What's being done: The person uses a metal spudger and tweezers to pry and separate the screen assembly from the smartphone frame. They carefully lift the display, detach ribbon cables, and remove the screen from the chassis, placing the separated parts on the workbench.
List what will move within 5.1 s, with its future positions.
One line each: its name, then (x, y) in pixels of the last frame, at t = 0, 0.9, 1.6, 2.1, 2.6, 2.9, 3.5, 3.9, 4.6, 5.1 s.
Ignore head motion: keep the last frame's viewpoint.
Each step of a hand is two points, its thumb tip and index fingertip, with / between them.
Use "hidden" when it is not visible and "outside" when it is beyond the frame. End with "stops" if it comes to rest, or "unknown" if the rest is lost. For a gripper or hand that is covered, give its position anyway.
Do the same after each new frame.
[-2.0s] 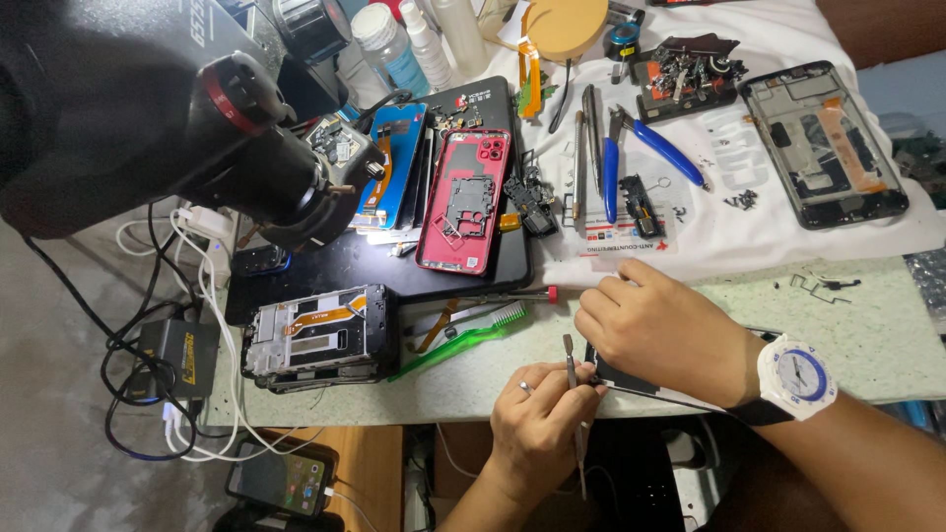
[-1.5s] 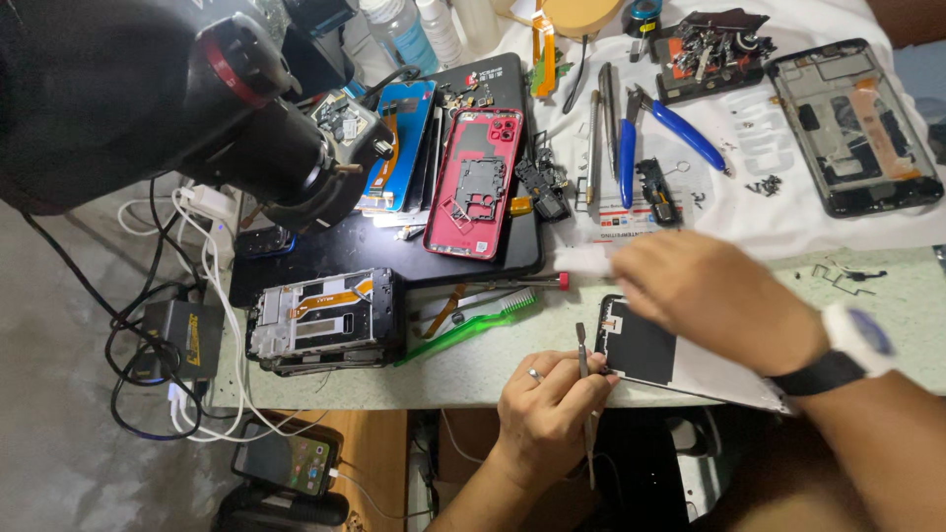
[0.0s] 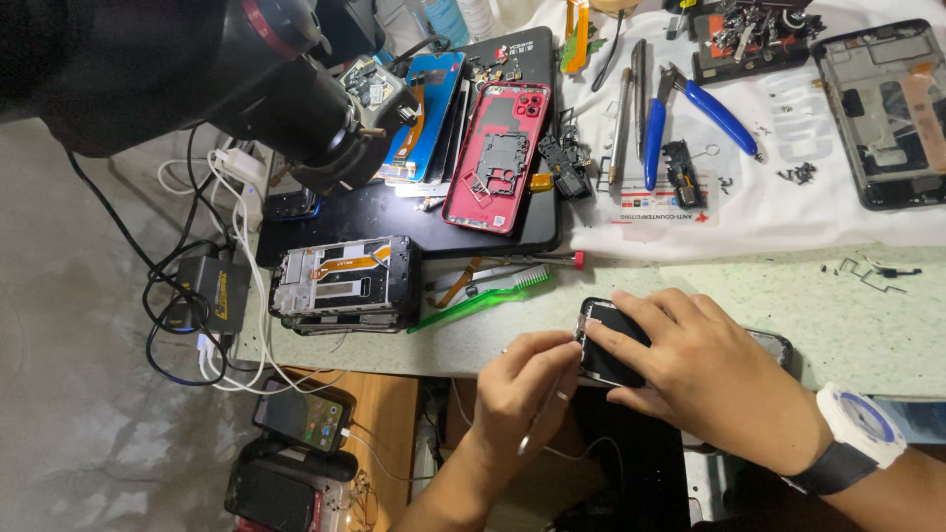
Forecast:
metal spudger: (548, 396) hidden (568, 399) (569, 405) (572, 412) (572, 412) (579, 413) (580, 405) (578, 400) (568, 396)
left hand: (575, 360)/(575, 344) (583, 360)/(593, 333) (589, 355)/(584, 346) (590, 361)/(586, 350) (593, 365)/(590, 352) (592, 365)/(589, 352) (596, 361)/(590, 353) (597, 355)/(591, 346) (595, 359)/(589, 345) (586, 349)/(586, 335)

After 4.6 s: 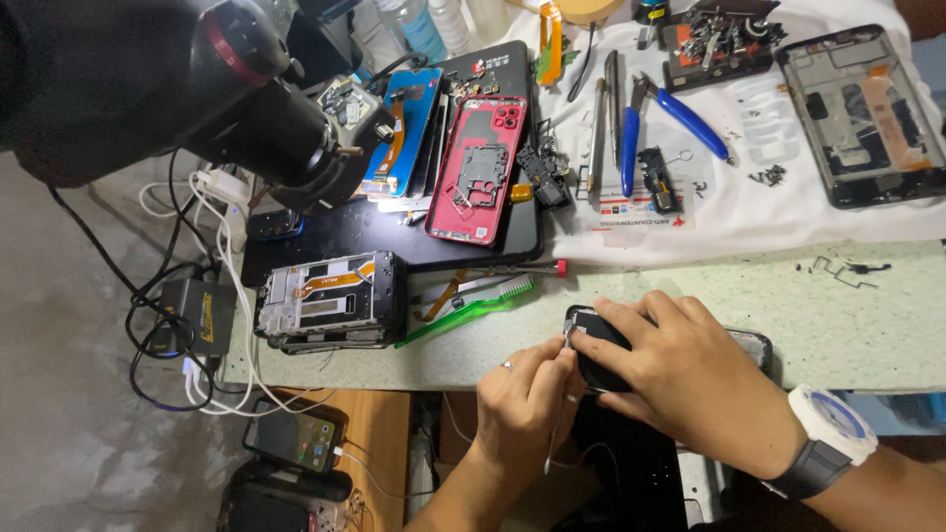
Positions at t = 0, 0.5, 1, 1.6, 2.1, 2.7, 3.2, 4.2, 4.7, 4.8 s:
metal spudger: (557, 411) (548, 407) (538, 396) (526, 378) (530, 408) (532, 400) (532, 396) (570, 381) (539, 436) (536, 434)
black-edged silver smartphone frame: (670, 359) (666, 355) (668, 355) (668, 356) (676, 323) (677, 327) (676, 323) (687, 325) (653, 352) (651, 352)
left hand: (573, 369)/(566, 355) (564, 359)/(563, 345) (561, 357)/(560, 349) (559, 353)/(554, 352) (555, 373)/(548, 373) (564, 370)/(560, 361) (562, 369)/(563, 354) (601, 351)/(593, 346) (563, 399)/(563, 387) (558, 403)/(566, 387)
right hand: (607, 399)/(572, 332) (603, 398)/(575, 335) (607, 399)/(573, 338) (615, 402)/(572, 343) (654, 400)/(594, 355) (649, 403)/(595, 356) (644, 398)/(593, 351) (645, 402)/(607, 363) (642, 423)/(601, 364) (641, 418)/(604, 356)

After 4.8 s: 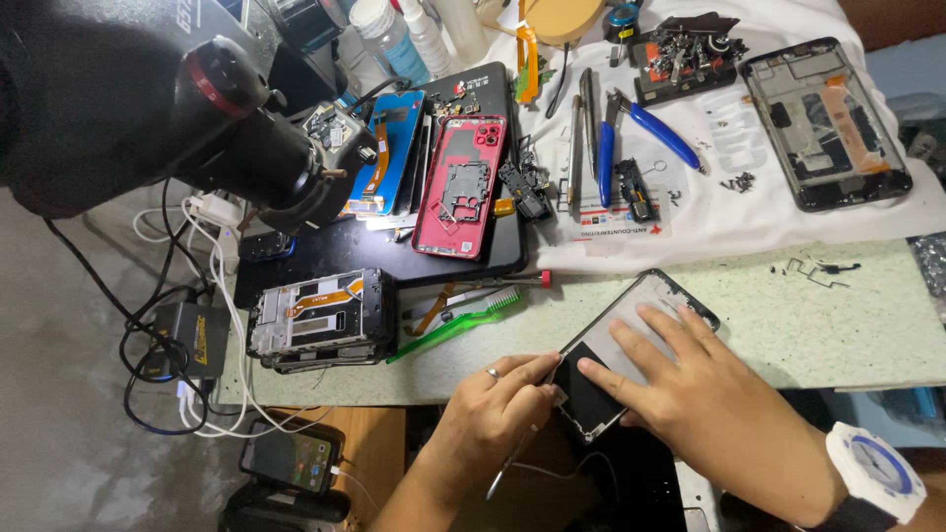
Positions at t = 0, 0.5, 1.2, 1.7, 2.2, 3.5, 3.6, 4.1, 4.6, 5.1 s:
metal spudger: (523, 440) (567, 389) (567, 388) (522, 437) (585, 373) (594, 360) (606, 344) (578, 407) (523, 426) (519, 427)
black-edged silver smartphone frame: (631, 355) (632, 354) (631, 354) (630, 354) (629, 356) (631, 356) (633, 355) (630, 379) stops
left hand: (544, 408)/(550, 393) (589, 364)/(582, 356) (586, 371)/(579, 357) (546, 405)/(548, 389) (609, 349)/(609, 334) (622, 334)/(619, 320) (628, 326)/(625, 314) (598, 380)/(599, 362) (569, 377)/(566, 368) (551, 407)/(549, 400)
right hand: (625, 420)/(587, 361) (653, 400)/(604, 362) (651, 397)/(610, 363) (634, 408)/(591, 359) (645, 405)/(609, 369) (644, 404)/(588, 355) (649, 409)/(587, 359) (651, 434)/(625, 405) (654, 422)/(604, 376) (647, 440)/(603, 376)

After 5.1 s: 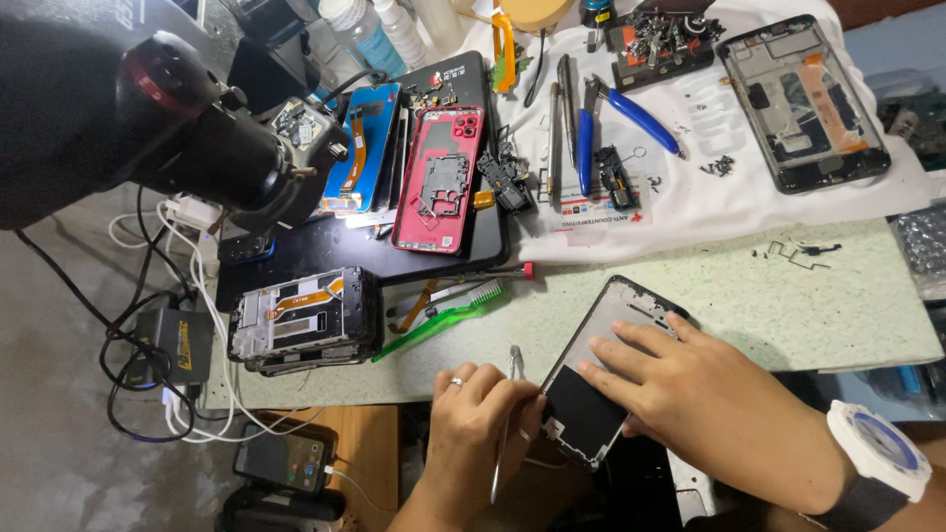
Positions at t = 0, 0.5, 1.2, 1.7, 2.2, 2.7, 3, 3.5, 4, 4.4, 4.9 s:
metal spudger: (504, 424) (533, 386) (513, 421) (531, 391) (549, 374) (518, 424) (532, 398) (571, 330) (529, 439) (515, 465) (531, 474)
left hand: (536, 402)/(534, 395) (563, 356)/(552, 359) (536, 414)/(532, 397) (557, 386)/(545, 372) (570, 368)/(553, 359) (545, 425)/(525, 411) (551, 390)/(540, 381) (595, 306)/(577, 310) (564, 412)/(574, 369) (536, 440)/(536, 407) (547, 450)/(538, 411)
right hand: (634, 432)/(588, 369) (631, 425)/(589, 367) (636, 433)/(590, 371) (633, 429)/(590, 371) (635, 429)/(599, 369) (635, 430)/(592, 370) (639, 419)/(596, 376) (648, 411)/(623, 392) (650, 416)/(605, 388) stops

